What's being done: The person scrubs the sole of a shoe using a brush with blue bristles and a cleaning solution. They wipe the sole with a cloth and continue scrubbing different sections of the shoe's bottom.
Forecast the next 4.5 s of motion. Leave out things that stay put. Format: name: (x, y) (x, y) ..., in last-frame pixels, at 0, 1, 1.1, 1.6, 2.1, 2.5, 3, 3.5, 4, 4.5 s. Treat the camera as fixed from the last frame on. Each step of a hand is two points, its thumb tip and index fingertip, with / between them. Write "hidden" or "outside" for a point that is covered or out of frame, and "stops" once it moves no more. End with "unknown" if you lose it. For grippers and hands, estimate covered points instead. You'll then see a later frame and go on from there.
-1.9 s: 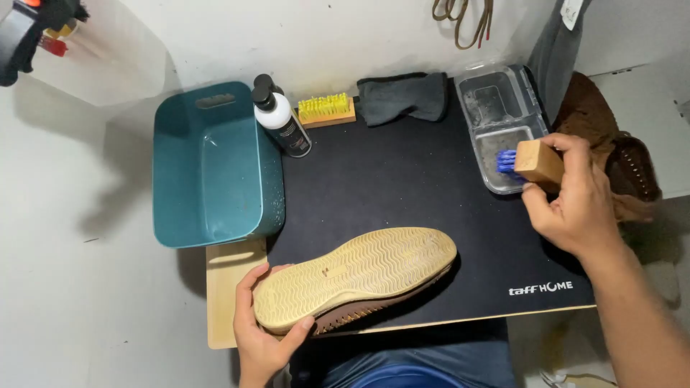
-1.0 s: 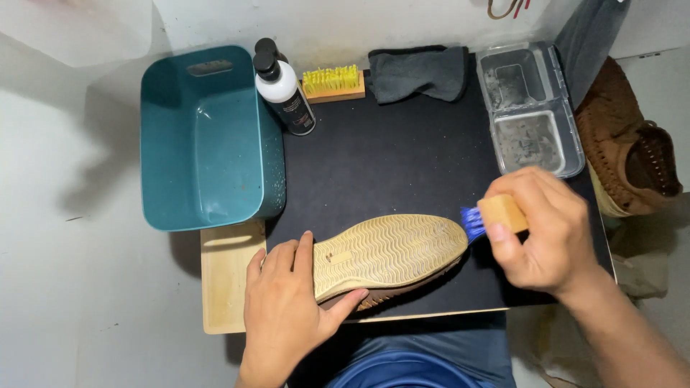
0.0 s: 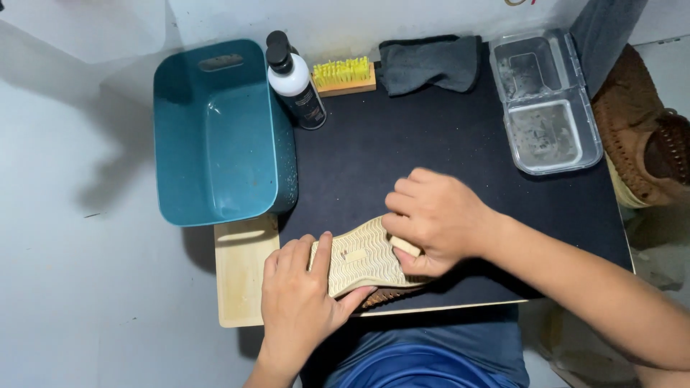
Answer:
brown shoe with tan sole: (364, 257) (378, 252) stops
wooden brush with blue bristles: (408, 244) (482, 166) (483, 165) (485, 167) (479, 171) (488, 171) (489, 172) (488, 172) stops
right hand: (393, 248)/(407, 230) (523, 123)/(472, 154) (521, 131)/(473, 148) (550, 115)/(469, 141) (504, 136)/(465, 144) (494, 160)/(467, 142) (496, 167)/(471, 142) (496, 170)/(468, 142) (494, 169)/(467, 142) (490, 162)/(464, 143)

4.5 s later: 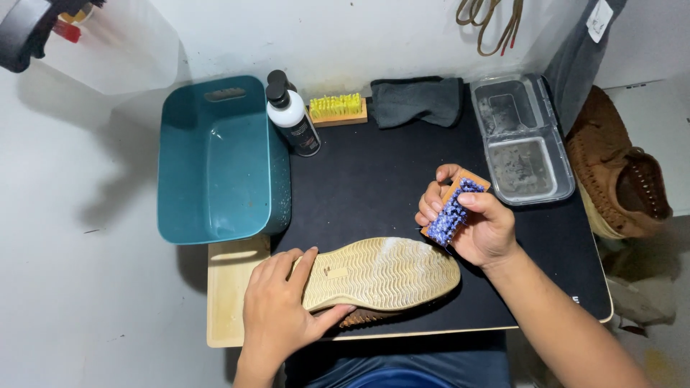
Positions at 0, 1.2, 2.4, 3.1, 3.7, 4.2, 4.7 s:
brown shoe with tan sole: (361, 277) (360, 286) (368, 274) (364, 276) (358, 273) (357, 269) (353, 264)
wooden brush with blue bristles: (456, 208) (456, 217) (452, 219) (448, 216) (439, 207) (408, 256) (394, 262)
left hand: (353, 303)/(314, 251) (343, 332)/(302, 297) (351, 317)/(343, 287) (337, 328)/(285, 271) (329, 321)/(281, 278) (374, 318)/(318, 256) (378, 296)/(324, 247)
right hand: (462, 199)/(440, 181) (477, 208)/(446, 187) (467, 214)/(439, 193) (489, 195)/(437, 181) (444, 186)/(425, 178) (397, 268)/(405, 249) (374, 268)/(392, 259)

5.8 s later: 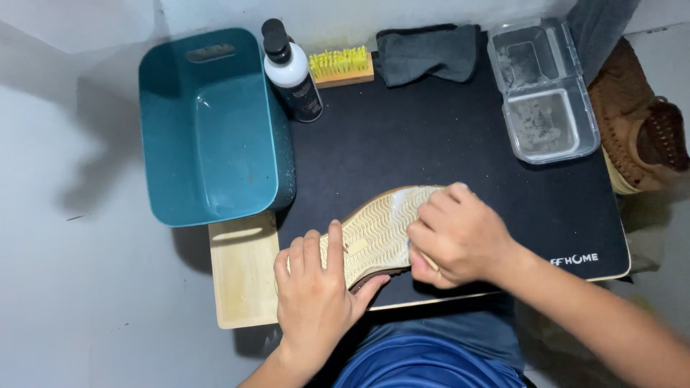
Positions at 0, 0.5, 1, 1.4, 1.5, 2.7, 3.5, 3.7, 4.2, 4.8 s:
wooden brush with blue bristles: (437, 242) (441, 236) (460, 227) (461, 240) (454, 234) (447, 241) (427, 268) (451, 232) (460, 223) (424, 275)
right hand: (410, 249)/(429, 240) (414, 238)/(434, 233) (439, 226)/(460, 223) (432, 241)/(449, 236) (431, 232)/(453, 229) (417, 252)/(438, 249) (380, 298)/(406, 289) (427, 233)/(446, 228) (435, 225)/(455, 218) (386, 292)/(409, 284)

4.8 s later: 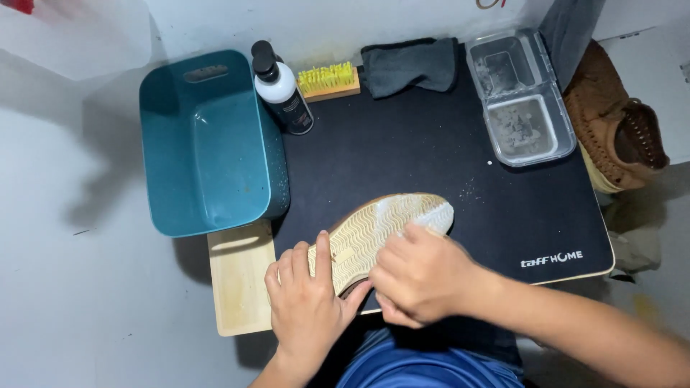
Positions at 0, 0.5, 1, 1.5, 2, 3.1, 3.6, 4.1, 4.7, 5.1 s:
wooden brush with blue bristles: (410, 272) (408, 261) (421, 256) (424, 256) (438, 238) (441, 215) (442, 230) (424, 243) (416, 259) (419, 258)
right hand: (375, 288)/(396, 280) (369, 298)/(385, 288) (384, 290)/(400, 282) (392, 279)/(408, 274) (406, 255)/(422, 248) (404, 230)/(424, 220) (407, 245)/(427, 240) (385, 259)/(405, 250) (381, 298)/(393, 290) (376, 296)/(393, 290)

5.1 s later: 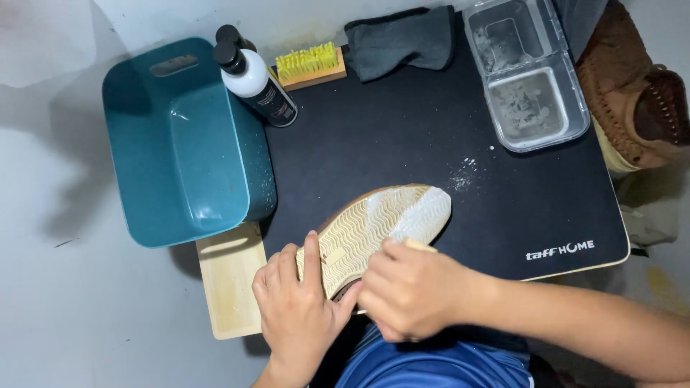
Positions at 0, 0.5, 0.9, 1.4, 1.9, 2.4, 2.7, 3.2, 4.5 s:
brown shoe with tan sole: (354, 242) (354, 243) (353, 243) (352, 245) (352, 246) (351, 244) (348, 245) (340, 245) (353, 259)
wooden brush with blue bristles: (412, 264) (406, 266) (415, 257) (405, 268) (406, 267) (397, 260) (402, 230) (381, 250) (495, 230)
left hand: (365, 279)/(310, 236) (364, 282)/(311, 238) (366, 282)/(311, 238) (362, 282)/(310, 239) (364, 281)/(309, 240) (361, 280)/(307, 239) (367, 279)/(307, 240) (361, 279)/(305, 240) (365, 287)/(301, 259)
right hand: (365, 307)/(385, 299) (362, 312)/(380, 306) (363, 299)/(386, 289) (359, 318)/(376, 308) (358, 319)/(378, 307) (360, 322)/(377, 303) (359, 258)/(385, 239) (345, 277)/(365, 261) (527, 223)/(495, 210)

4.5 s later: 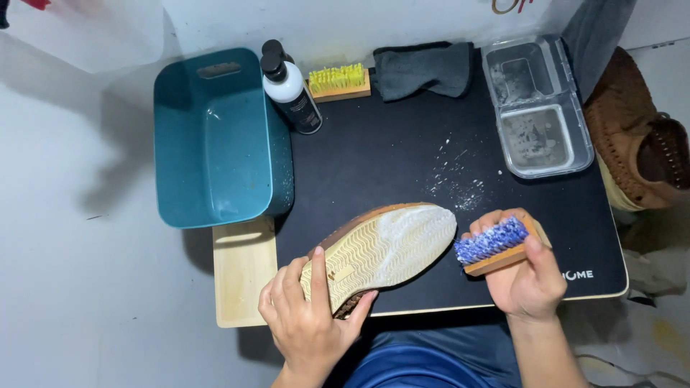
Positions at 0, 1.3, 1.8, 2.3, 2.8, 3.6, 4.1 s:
brown shoe with tan sole: (364, 258) (364, 272) (399, 296) (380, 276) (382, 267) (367, 265) (368, 267)
wooden brush with blue bristles: (500, 244) (529, 277) (529, 283) (505, 268) (491, 249) (385, 282) (382, 271)
left hand: (373, 286)/(317, 252) (336, 328)/(282, 280) (351, 368)/(333, 350) (377, 344)/(318, 307) (378, 333)/(321, 300) (367, 325)/(319, 294) (370, 320)/(320, 294)
right hand: (530, 239)/(501, 226) (555, 254)/(519, 243) (556, 259)/(518, 258) (537, 259)/(507, 246) (531, 254)/(483, 232) (360, 291)/(377, 279) (361, 277)/(383, 268)

